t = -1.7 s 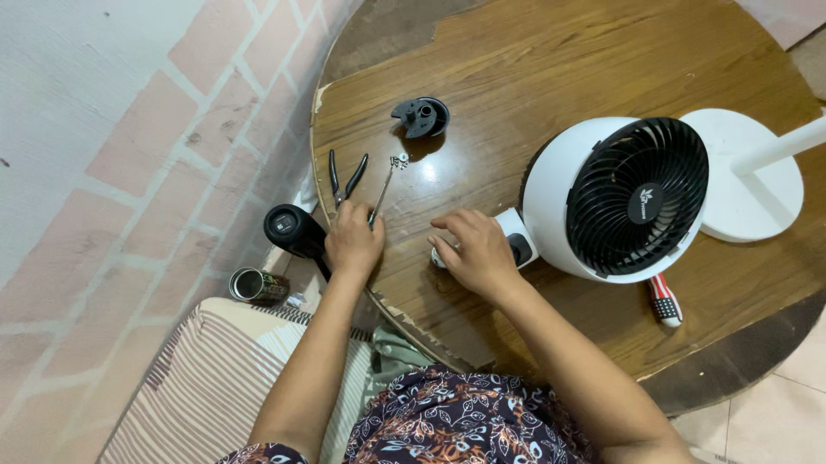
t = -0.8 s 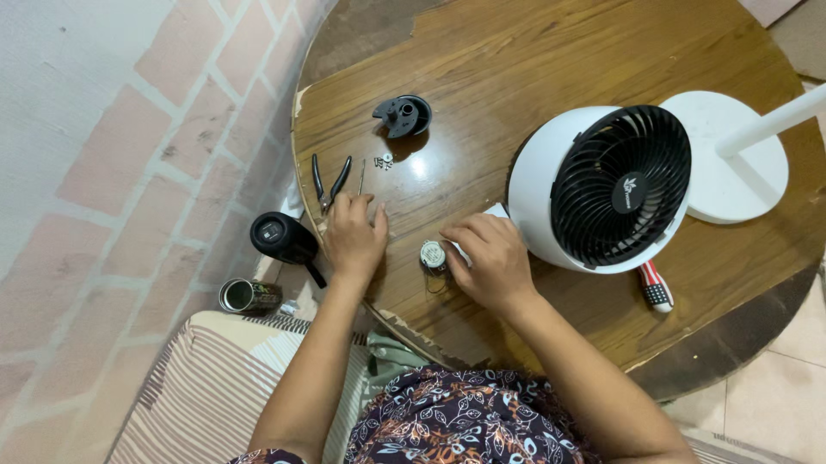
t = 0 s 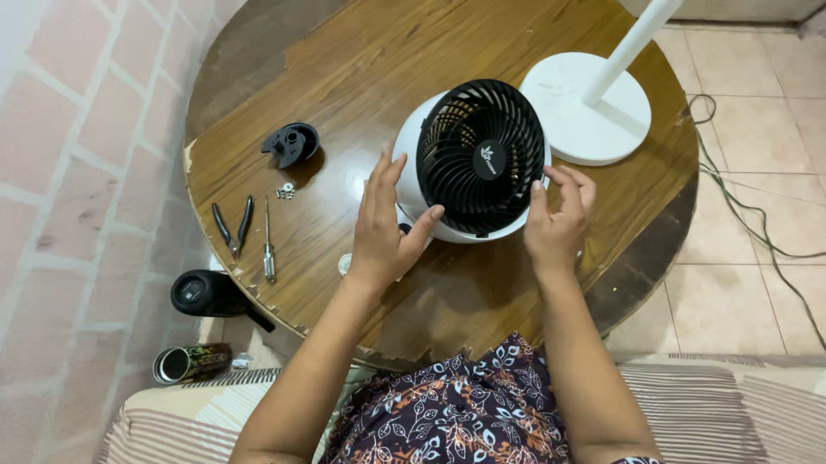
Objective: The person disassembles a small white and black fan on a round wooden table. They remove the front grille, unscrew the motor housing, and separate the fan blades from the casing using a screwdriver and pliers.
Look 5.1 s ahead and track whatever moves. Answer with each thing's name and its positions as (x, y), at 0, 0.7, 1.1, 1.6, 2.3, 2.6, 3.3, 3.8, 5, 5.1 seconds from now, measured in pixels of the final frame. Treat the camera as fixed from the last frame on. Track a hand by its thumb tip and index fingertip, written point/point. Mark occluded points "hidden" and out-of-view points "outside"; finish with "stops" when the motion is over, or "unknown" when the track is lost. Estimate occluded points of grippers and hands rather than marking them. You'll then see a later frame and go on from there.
white fan head with black blades: (470, 168) (491, 167) (535, 182) stops
black round front grille: (481, 157) (497, 158) (545, 172) (541, 166) (524, 154) (414, 142) (341, 173) (367, 163) (374, 116) (374, 116)
left hand: (439, 209)/(400, 156) (464, 198)/(434, 144) (512, 215)/(490, 161) (492, 196)/(479, 177) (450, 188)/(441, 163) (349, 198)/(330, 155) (332, 228)/(342, 215) (359, 211)/(367, 201) (386, 190)/(379, 172) (398, 193)/(390, 174)
right hand: (537, 184)/(548, 169) (555, 193)/(558, 178) (594, 207)/(594, 196) (581, 212)/(596, 193) (584, 210)/(602, 192) (518, 209)/(527, 190) (389, 233)/(387, 196) (392, 214)/(392, 175) (414, 213)/(401, 188) (426, 217)/(413, 197)

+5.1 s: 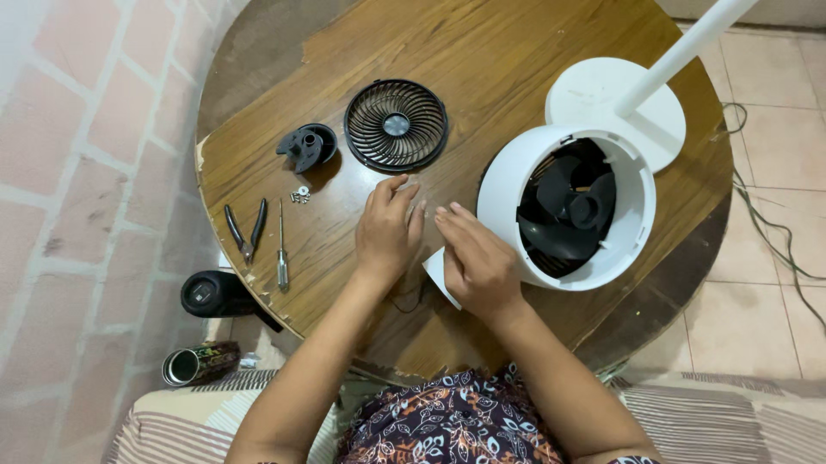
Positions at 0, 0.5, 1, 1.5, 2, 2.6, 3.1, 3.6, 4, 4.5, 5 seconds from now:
white fan head with black blades: (567, 208) (567, 208) (560, 196) (545, 201) (512, 184) (508, 183) (508, 182) (507, 177) stops
screwdriver with stars-and-stripes handle: hidden hidden hidden hidden (679, 221) (679, 221) (679, 221) (679, 221) (675, 176) (659, 191) (630, 205)
left hand: (422, 205)/(415, 186) (525, 249)/(480, 182) (521, 247)/(480, 187) (497, 247)/(464, 189) (467, 229)/(431, 175) (465, 230)/(428, 173) (467, 229)/(431, 173) (464, 223)/(425, 175) (466, 222)/(423, 174) stops
right hand: (453, 236)/(441, 215) (588, 236)/(598, 215) (577, 253)/(580, 246) (597, 236)/(650, 209) (562, 221)/(610, 192) (560, 221)/(564, 199) (557, 220)/(555, 210) (613, 202)/(621, 187) (596, 205)/(610, 175) (599, 210)/(617, 186) (593, 209)/(607, 200)

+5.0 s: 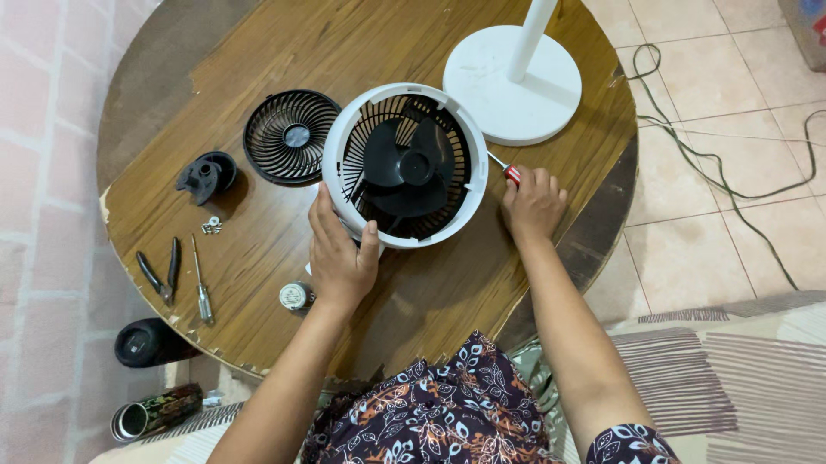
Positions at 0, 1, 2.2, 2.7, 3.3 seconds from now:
white fan head with black blades: (404, 166) (421, 177) (422, 176) (425, 178) (428, 180)
screwdriver with stars-and-stripes handle: (514, 174) hidden (509, 222) stops
left hand: (373, 224)/(318, 186) (420, 249)/(341, 192) (421, 261)/(342, 196) (424, 253)/(343, 180) (418, 255)/(349, 186)
right hand: (509, 182)/(519, 171) (472, 213)/(490, 189) (426, 203)/(448, 184) (432, 212)/(450, 192) (437, 222)/(457, 201)

